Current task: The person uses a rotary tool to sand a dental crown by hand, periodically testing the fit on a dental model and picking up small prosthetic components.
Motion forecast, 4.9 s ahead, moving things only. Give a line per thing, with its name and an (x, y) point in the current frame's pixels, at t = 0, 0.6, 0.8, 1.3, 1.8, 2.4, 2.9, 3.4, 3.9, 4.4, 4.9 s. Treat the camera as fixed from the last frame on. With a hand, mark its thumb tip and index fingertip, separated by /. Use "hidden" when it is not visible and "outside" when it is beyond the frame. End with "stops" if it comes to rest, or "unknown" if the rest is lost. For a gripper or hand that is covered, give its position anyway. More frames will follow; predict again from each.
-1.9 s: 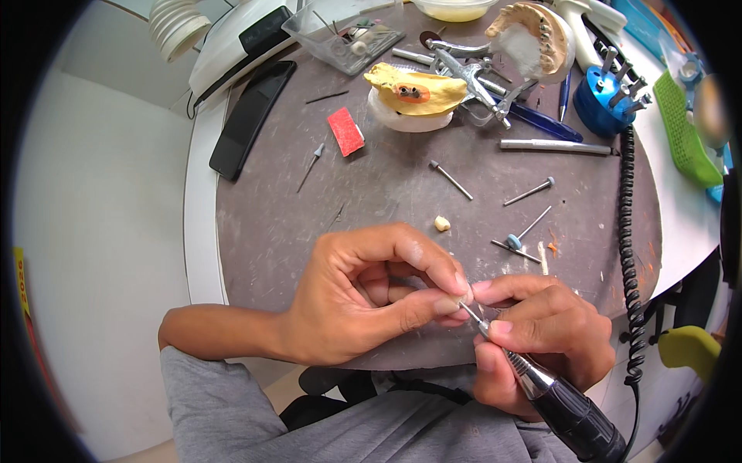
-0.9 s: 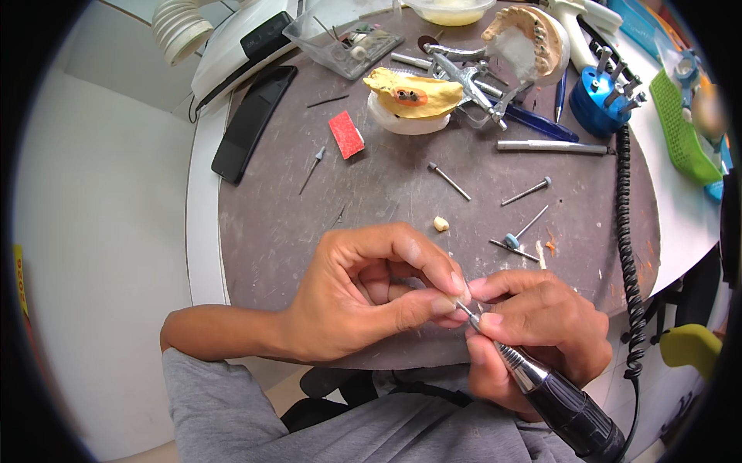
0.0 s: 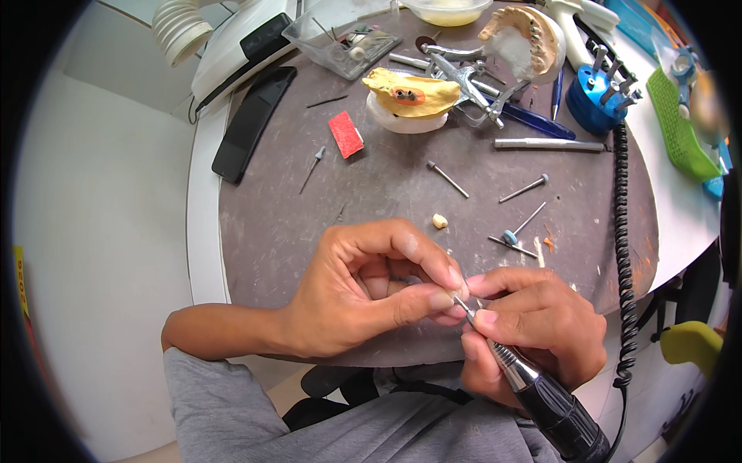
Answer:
black and silver rotary handpiece: (540, 395) (562, 376) (562, 375) (568, 382) (566, 379) (562, 381) (566, 376) (569, 377) (566, 376) (559, 377) (558, 373)
small ivory dental crown: (459, 294) (462, 301) (463, 300) (444, 270) (455, 288) (463, 294) (460, 285) (454, 268) (462, 278) (462, 287) (460, 285)
left hand: (442, 300)/(442, 279) (446, 307)/(449, 288) (446, 304)/(450, 286) (436, 272)/(440, 255) (444, 294)/(444, 272) (444, 303)/(456, 284) (448, 292)/(449, 272) (443, 277)/(450, 253) (448, 287)/(451, 267) (447, 294)/(450, 277) (444, 294)/(451, 278)
right hand: (460, 332)/(487, 320) (469, 330)/(495, 314) (471, 330)/(498, 310) (497, 325)/(527, 309) (478, 332)/(510, 316) (471, 330)/(498, 313) (480, 325)/(508, 313) (488, 323)/(519, 309) (480, 318)/(506, 305) (469, 315)/(495, 305) (471, 317)/(497, 305)

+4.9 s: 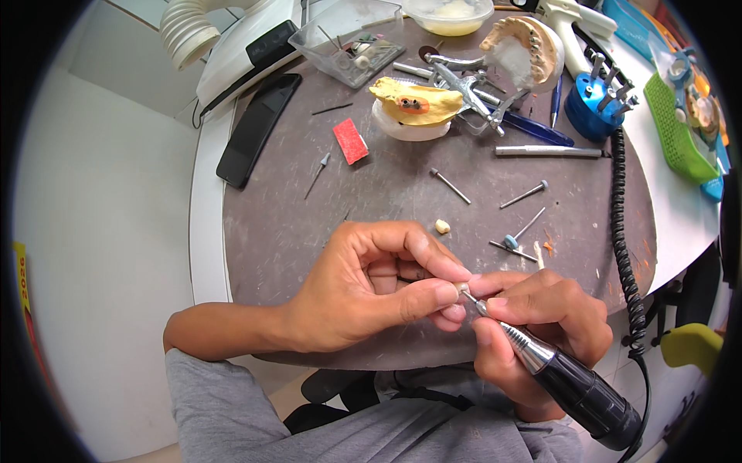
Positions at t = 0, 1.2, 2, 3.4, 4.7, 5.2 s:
black and silver rotary handpiece: (559, 373) (568, 379) (572, 369) (568, 366) (571, 363) (579, 371)
left hand: (446, 297)/(453, 282) (450, 277)/(456, 260) (455, 287)/(462, 276) (452, 297)/(467, 288) (452, 298)/(466, 289) (452, 284)/(465, 278)
right hand: (473, 319)/(498, 307) (486, 329)/(526, 311) (489, 323)/(519, 307) (479, 323)/(509, 313) (479, 325)/(512, 312) (504, 332)/(533, 318)

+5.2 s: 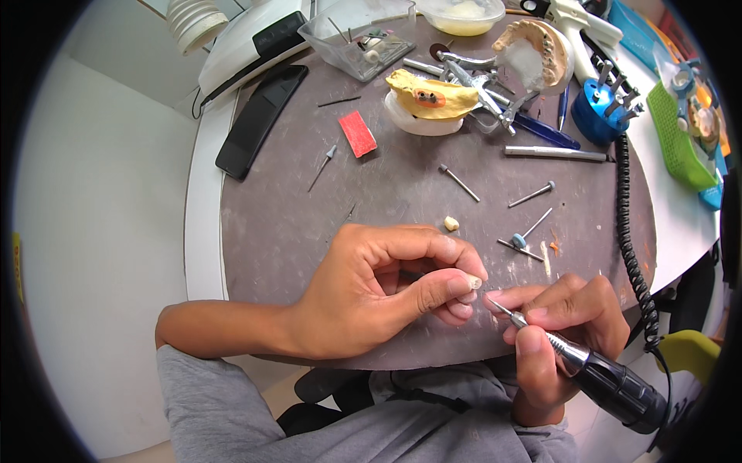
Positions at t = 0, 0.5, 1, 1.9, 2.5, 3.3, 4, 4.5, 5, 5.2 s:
black and silver rotary handpiece: (588, 368) (577, 374) (549, 385) (575, 375) (569, 379) (565, 369) (570, 368) (573, 367) (570, 367) (568, 375)
left hand: (462, 282)/(474, 276) (463, 288)/(475, 280) (461, 285)/(476, 279) (464, 266)/(477, 269) (462, 276)/(470, 266) (461, 287)/(469, 286) unknown
right hand: (516, 330)/(542, 316) (498, 329)/(528, 311) (479, 317)/(506, 309) (504, 324)/(538, 310) (495, 326)/(527, 314) (475, 325)/(508, 307) unknown

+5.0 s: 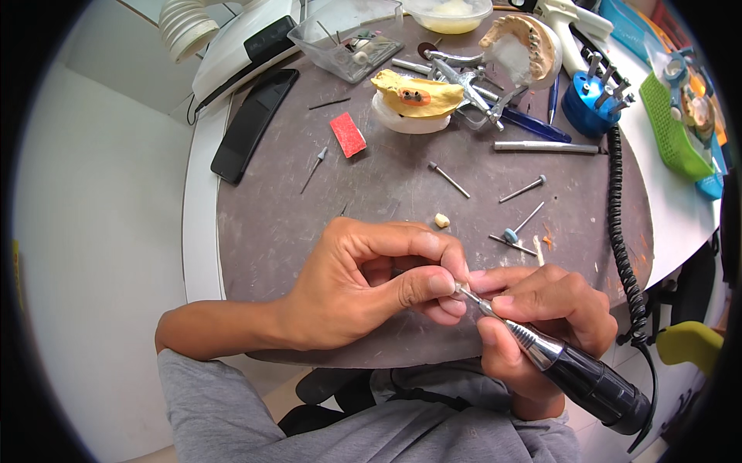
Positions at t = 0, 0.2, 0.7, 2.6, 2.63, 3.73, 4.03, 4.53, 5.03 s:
black and silver rotary handpiece: (563, 362) (562, 370) (566, 375) (567, 373) (567, 373) (556, 368) (558, 366) (576, 363) (585, 358)
small ivory dental crown: (459, 287) (461, 278) (461, 274) (456, 265) (455, 265) (466, 279) (464, 277) (451, 247) hidden
left hand: (448, 280)/(457, 280) (448, 272)/(456, 266) (448, 264)/(455, 258) (447, 264)/(459, 251) (446, 264)/(458, 252) (448, 286)/(448, 269) (446, 289)/(446, 269) (442, 245)/(463, 233) (410, 212)/(439, 179)
right hand: (471, 316)/(502, 301) (480, 320)/(510, 302) (486, 320)/(518, 308) (492, 319)/(525, 304) (492, 318)/(524, 302) (469, 311)/(498, 298) (471, 310)/(495, 295) (510, 315)/(538, 294) (538, 303)/(551, 286)

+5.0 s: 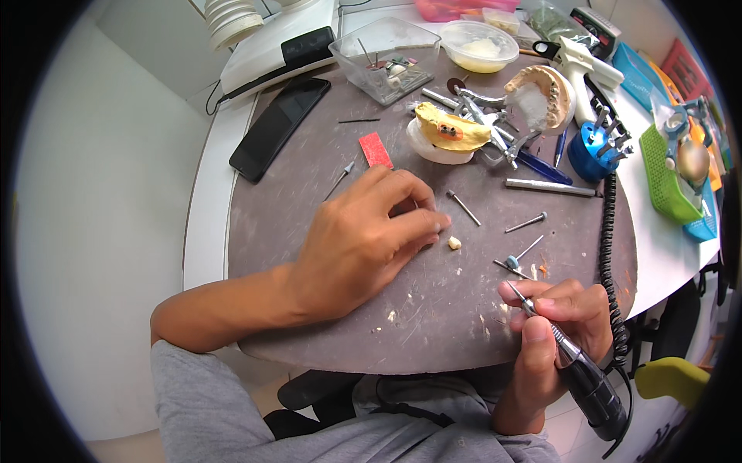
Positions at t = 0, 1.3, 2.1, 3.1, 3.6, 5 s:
black and silver rotary handpiece: (576, 366) (578, 361) (576, 360) (558, 373) (552, 372) (549, 374)
small ivory dental crown: hidden (441, 224) (443, 226) (464, 288) (468, 294) (464, 302)
left hand: (425, 233)/(458, 206) (434, 223)/(436, 216) (436, 220)/(450, 213) (456, 290)/(467, 277) (457, 294)/(467, 285) (453, 305)/(455, 292)
right hand: (538, 317)/(548, 305) (541, 312)/(551, 301) (537, 312)/(548, 300) (487, 329)/(514, 316) (475, 326)/(502, 314) (470, 330)/(495, 316)

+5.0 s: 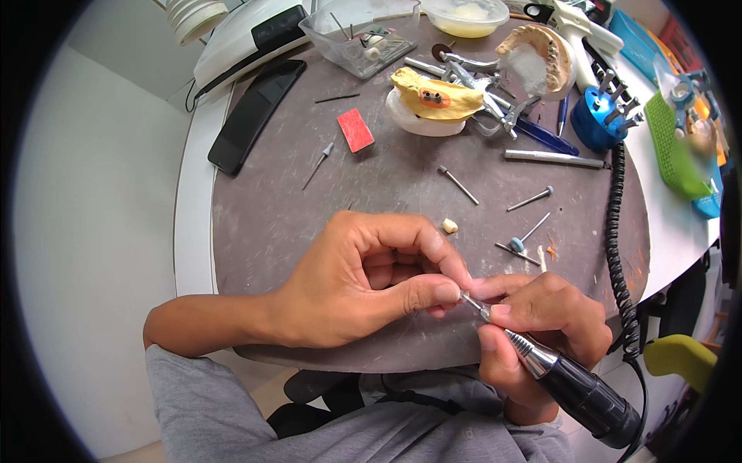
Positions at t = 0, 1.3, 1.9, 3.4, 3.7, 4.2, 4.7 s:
black and silver rotary handpiece: (560, 375) (555, 384) (546, 382) (549, 376) (550, 376) (554, 376) (569, 372)
small ivory dental crown: (463, 294) (464, 284) (461, 287) (462, 293) (460, 294) (461, 295) (444, 239)
left hand: (451, 298)/(453, 283) (452, 290)/(449, 272) (450, 295)/(445, 277) (454, 298)/(456, 284) (452, 298)/(453, 287) (451, 296)/(452, 285) (446, 243)/(457, 230)
right hand: (471, 326)/(499, 310) (479, 325)/(505, 314) (471, 322)/(494, 313) (470, 320)/(493, 308) (468, 326)/(493, 312) (473, 325)/(496, 313) (503, 324)/(530, 303)

